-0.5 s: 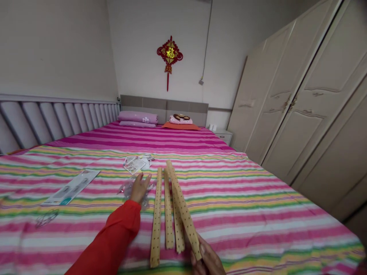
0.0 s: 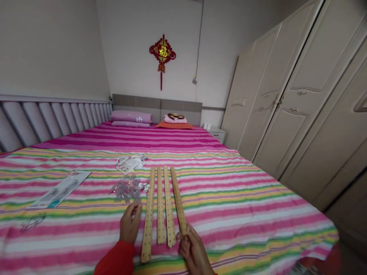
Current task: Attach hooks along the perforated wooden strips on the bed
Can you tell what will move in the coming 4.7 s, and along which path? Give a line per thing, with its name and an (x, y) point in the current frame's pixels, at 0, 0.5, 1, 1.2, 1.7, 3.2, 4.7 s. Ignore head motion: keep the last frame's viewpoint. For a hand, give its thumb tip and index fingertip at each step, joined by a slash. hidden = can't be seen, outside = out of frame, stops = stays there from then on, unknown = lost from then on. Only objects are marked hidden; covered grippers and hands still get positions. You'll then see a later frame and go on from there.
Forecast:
left hand: (143, 204)/(143, 204) (140, 208)/(141, 213) (140, 207)/(140, 214) (141, 207)/(140, 215) (141, 208)/(139, 217) (140, 208)/(139, 218) (152, 200)/(155, 192)
right hand: (189, 225)/(183, 228) (189, 226)/(180, 221) (188, 227)/(183, 218) (187, 227)/(185, 218) (182, 235)/(188, 220) (183, 236)/(189, 221) (187, 225)/(186, 218)

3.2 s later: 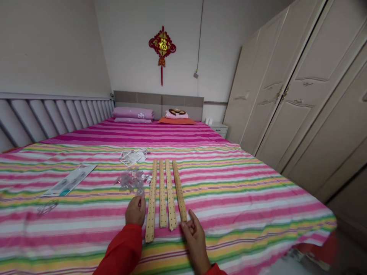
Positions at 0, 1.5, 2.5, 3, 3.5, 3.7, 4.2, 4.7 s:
left hand: (143, 197)/(142, 206) (154, 190)/(157, 183) (115, 244)/(149, 237) (140, 198)/(142, 222) (146, 189)/(148, 187) (143, 185)/(149, 183) (146, 179)/(148, 181) (140, 185)/(139, 184)
right hand: (184, 222)/(189, 209) (187, 212)/(186, 206) (263, 228)/(221, 238) unknown

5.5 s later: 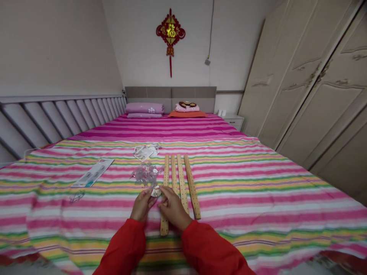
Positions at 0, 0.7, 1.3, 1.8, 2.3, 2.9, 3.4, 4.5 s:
small white hook: (157, 190) (170, 193) (199, 208) (203, 212) (202, 210) (202, 206) (197, 207) (198, 207)
left hand: (154, 190)/(152, 190) (153, 193)/(150, 194) (153, 196)/(155, 188) (201, 211)/(198, 205) (203, 218)/(199, 218) (199, 221)/(197, 217) (194, 219)/(196, 208) (196, 217)/(198, 205)
right hand: (161, 205)/(156, 188) (166, 196)/(167, 188) (198, 211)/(200, 203) (201, 215)/(203, 207) (205, 211)/(205, 207) (203, 203)/(204, 203) (199, 202)/(200, 204) (198, 201)/(201, 203)

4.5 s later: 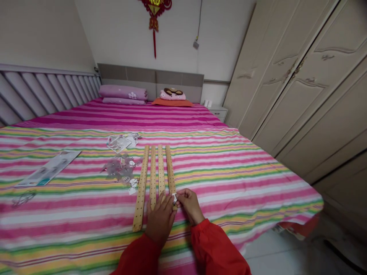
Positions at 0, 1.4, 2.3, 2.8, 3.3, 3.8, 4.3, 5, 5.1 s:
small white hook: hidden hidden (132, 192) (131, 191) (132, 190) (139, 189) (175, 188) stops
left hand: (173, 209)/(175, 197) (174, 206)/(175, 193) (176, 215)/(177, 197) (132, 192)/(128, 190) (135, 191)/(130, 191) (144, 192)/(144, 185) (177, 190)/(173, 179) (174, 185)/(173, 185) (174, 185)/(173, 185)

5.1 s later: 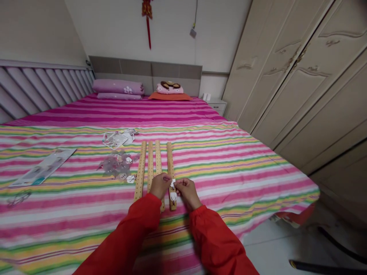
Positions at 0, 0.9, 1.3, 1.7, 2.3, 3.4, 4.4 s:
small white hook: (131, 179) (131, 179) (131, 179) (131, 179) hidden (130, 176) (149, 184)
left hand: (171, 180)/(171, 180) (168, 182)/(174, 181) (165, 193)/(175, 183) (163, 193)/(174, 182) (133, 175)/(137, 172) (121, 182)/(119, 177) (141, 185)/(138, 182)
right hand: (173, 182)/(176, 183) (173, 183)/(176, 180) (173, 184)/(172, 180) (173, 182)/(172, 180) (175, 180)/(174, 180) (170, 180)/(171, 180) (144, 187)/(147, 177)

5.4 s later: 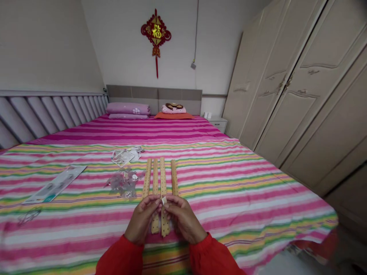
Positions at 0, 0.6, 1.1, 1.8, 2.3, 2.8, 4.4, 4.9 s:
small white hook: (164, 201) (177, 200) (177, 199) (180, 189) (177, 190) stops
left hand: (160, 201)/(158, 198) (175, 202)/(172, 199) (177, 199)/(172, 198) (178, 190)/(176, 188) (177, 189)/(175, 188) (174, 190)/(175, 189) unknown
right hand: (165, 205)/(163, 198) (182, 197)/(181, 199) (179, 203)/(180, 197) (182, 187)/(180, 190) (179, 188)/(180, 190) (179, 187)/(180, 191) (177, 186)/(181, 191) (181, 184)/(183, 193)

